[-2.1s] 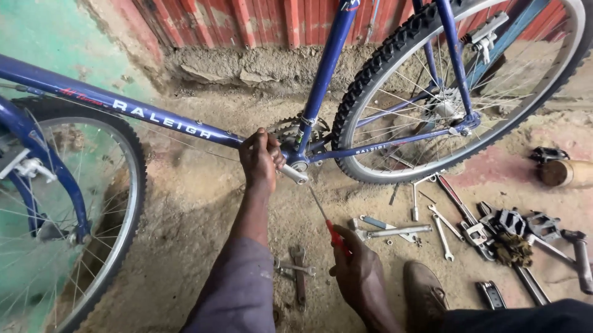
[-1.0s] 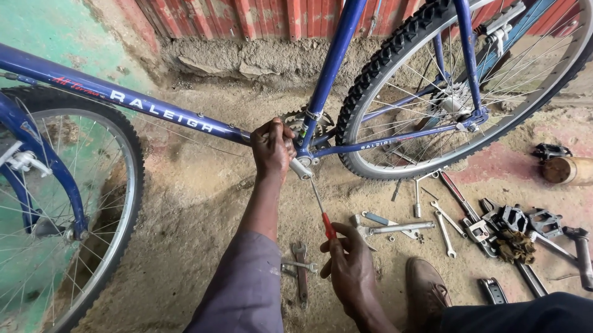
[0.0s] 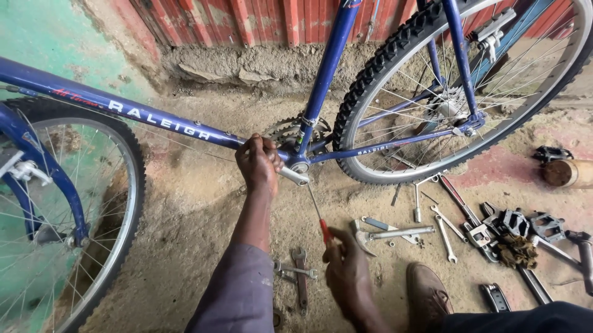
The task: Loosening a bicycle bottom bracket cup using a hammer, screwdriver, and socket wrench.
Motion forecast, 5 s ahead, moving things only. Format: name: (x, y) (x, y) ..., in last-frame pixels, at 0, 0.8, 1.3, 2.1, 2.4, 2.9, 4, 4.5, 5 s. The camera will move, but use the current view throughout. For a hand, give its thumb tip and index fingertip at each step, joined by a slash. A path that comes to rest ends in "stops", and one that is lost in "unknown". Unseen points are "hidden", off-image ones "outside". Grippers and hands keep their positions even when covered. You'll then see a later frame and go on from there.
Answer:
red-handled screwdriver: (323, 227) (329, 220) (323, 229) (326, 228) (326, 228) (329, 222) (351, 184) (382, 235) (419, 212)
left hand: (259, 135)/(266, 144) (257, 135)/(266, 149) (257, 139)/(263, 149) (258, 136)/(269, 150) (263, 136)/(272, 147) (261, 136)/(270, 148) (244, 155)/(249, 163) (242, 151)/(258, 157) (248, 144)/(260, 156)
right hand: (331, 238)/(325, 233) (338, 233)/(333, 220) (326, 245)/(326, 230) (335, 246)/(330, 227) (334, 245)/(329, 226) (340, 235)/(334, 220) (370, 193)/(367, 185) (391, 236)/(390, 226) (427, 207)/(422, 205)

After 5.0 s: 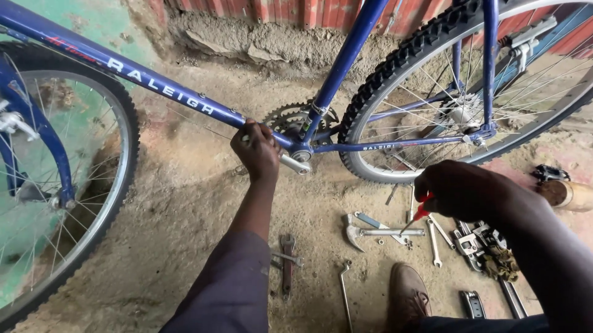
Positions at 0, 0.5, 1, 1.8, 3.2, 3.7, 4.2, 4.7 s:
red-handled screwdriver: (421, 212) (439, 197) (432, 201) (395, 215) (366, 212) (367, 189) (368, 196) (344, 195)
silver bicycle crank arm: (282, 158) (284, 156) (284, 158) (287, 156) (285, 158) (275, 162) (254, 172) (266, 165)
left hand: (256, 121)/(267, 135) (257, 120)/(272, 135) (257, 116)/(273, 132) (257, 114)/(276, 128) (255, 119)/(273, 132) (239, 135)/(253, 143) (234, 163)/(222, 167) (344, 213)/(333, 199)
right hand: (430, 209)/(425, 206) (451, 194)/(449, 200) (444, 197)/(441, 200) (407, 214)/(409, 211) (369, 219)/(374, 212) (372, 198)/(376, 191) (370, 202)/(374, 195) (355, 203)/(350, 188)

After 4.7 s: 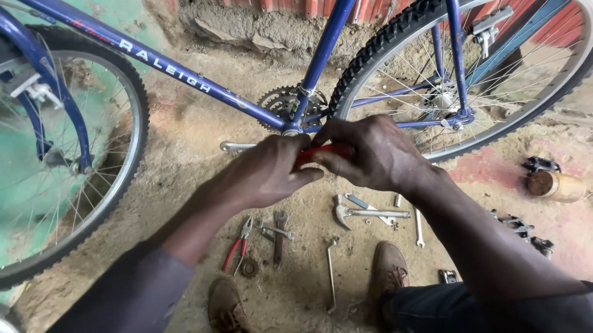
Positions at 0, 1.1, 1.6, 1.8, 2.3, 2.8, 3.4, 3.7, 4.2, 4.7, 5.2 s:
red-handled screwdriver: (310, 155) (495, 277) outside outside (343, 188) (213, 125) (222, 167) (210, 173) (227, 174) (227, 179) (232, 181)
black-handled socket wrench: hidden hidden outside outside outside (336, 169) (296, 161) (296, 163) (284, 161) (281, 162) (275, 163)
left hand: (311, 172)/(304, 161) (513, 277)/(504, 276) outside outside (361, 198)/(350, 199) (227, 134)/(222, 154) (232, 172)/(225, 176) (217, 182)/(214, 181) (240, 178)/(232, 182) (241, 186)/(231, 187) (245, 186)/(237, 189)
right hand: (315, 159)/(317, 150) outside outside outside outside (369, 124)/(334, 139) (287, 154)/(289, 154) (302, 161)/(285, 161) (292, 148)/(287, 149) (292, 151)/(280, 152) (292, 154)/(277, 149)

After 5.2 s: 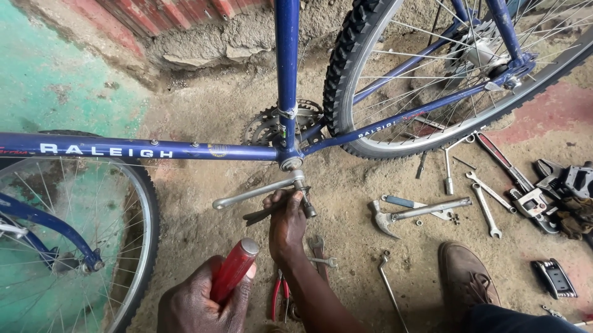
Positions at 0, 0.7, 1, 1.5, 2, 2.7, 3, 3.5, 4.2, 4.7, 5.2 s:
red-handled screwdriver: (231, 274) (237, 270) (239, 270) (255, 269) (258, 281) (342, 250) (368, 219) (366, 217) (371, 245) (322, 313) (351, 233)
black-handled socket wrench: (285, 205) (285, 204) (289, 211) (366, 254) (372, 280) (372, 280) (372, 280) (372, 280) (372, 280) (372, 280) hidden
steel claw hammer: (410, 214) (410, 214) (410, 214) (410, 214) (410, 214) (407, 222) (428, 216) (462, 259) (494, 241) (349, 145) (388, 293)
left hand: (248, 275)/(240, 281) (249, 278)/(243, 276) (251, 277)/(244, 277) (260, 281)/(253, 288) (259, 298)/(250, 299) (370, 258)/(354, 241) (408, 242)/(387, 210) (392, 236)/(380, 227) (409, 268)/(385, 256) (353, 326)/(351, 331) (372, 235)/(361, 253)
right hand: (301, 193)/(282, 191) (296, 195)/(276, 200) (314, 193)/(292, 195) (355, 250)/(362, 253) (403, 309)/(404, 313) (415, 233)/(401, 218) (414, 226)/(413, 212) (448, 270)/(445, 261) (490, 237)/(474, 232) (330, 158)/(352, 157) (414, 271)/(390, 283)

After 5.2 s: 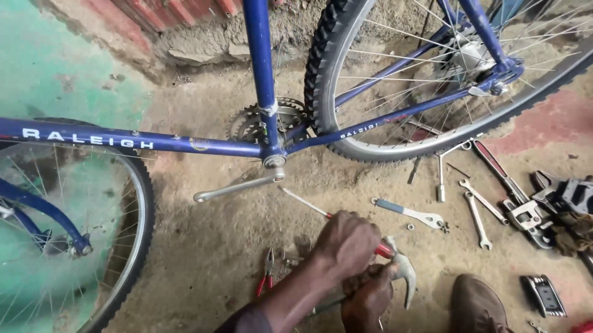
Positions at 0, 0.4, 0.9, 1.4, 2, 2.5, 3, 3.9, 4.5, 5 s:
red-handled screwdriver: (341, 223) (338, 211) (338, 211) (338, 213) (338, 211) (338, 211) (339, 214) (334, 215) stops
steel claw hammer: (371, 282) (381, 278) (369, 282) (366, 284) (366, 280) (363, 285) (357, 292) stops
left hand: (362, 227)/(349, 243) (360, 224)/(354, 232) (360, 220)/(351, 231) (363, 222)/(351, 234) (359, 225)/(352, 228) (359, 229)/(353, 227) (358, 231)/(349, 235) (355, 231)/(345, 239) (353, 237)/(346, 235) (350, 239)/(345, 238)
right hand: (399, 266)/(375, 274) (407, 264)/(384, 270) (397, 267)/(372, 275) (402, 275)/(368, 281) (403, 279)/(368, 284) (402, 279)/(366, 284) (397, 280)/(363, 289) stops

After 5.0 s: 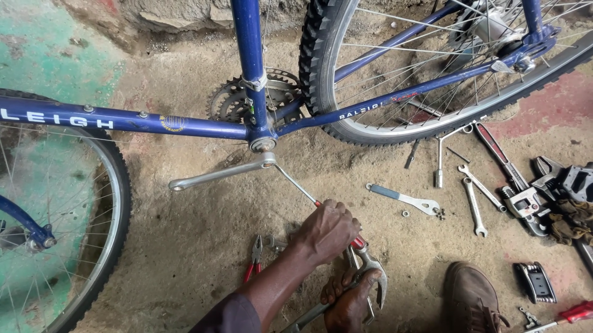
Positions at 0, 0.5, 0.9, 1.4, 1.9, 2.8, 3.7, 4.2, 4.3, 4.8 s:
red-handled screwdriver: (322, 206) (320, 206) (319, 206) (311, 206) (309, 206) (314, 201) (314, 199) (311, 200) (314, 198) (313, 195)
steel claw hammer: (346, 290) (346, 290) (343, 293) (341, 293) (331, 291) (329, 281) (344, 278) (343, 280) (343, 278) (346, 272)
left hand: (340, 232)/(335, 230) (340, 231)/(334, 230) (337, 230)/(334, 227) (329, 228)/(325, 227) (326, 227)/(325, 226) (329, 225)/(327, 218) (330, 220)/(328, 214) (325, 220)/(324, 215) (327, 219)/(327, 212) (326, 217)/(327, 207)
right hand: (386, 276)/(350, 286) (384, 274)/(348, 284) (383, 284)/(348, 290) (379, 281)/(345, 290) (367, 281)/(333, 291) (365, 264)/(331, 282) (381, 259)/(348, 275) (378, 260)/(344, 270) (380, 262)/(342, 260) (377, 251)/(351, 263)

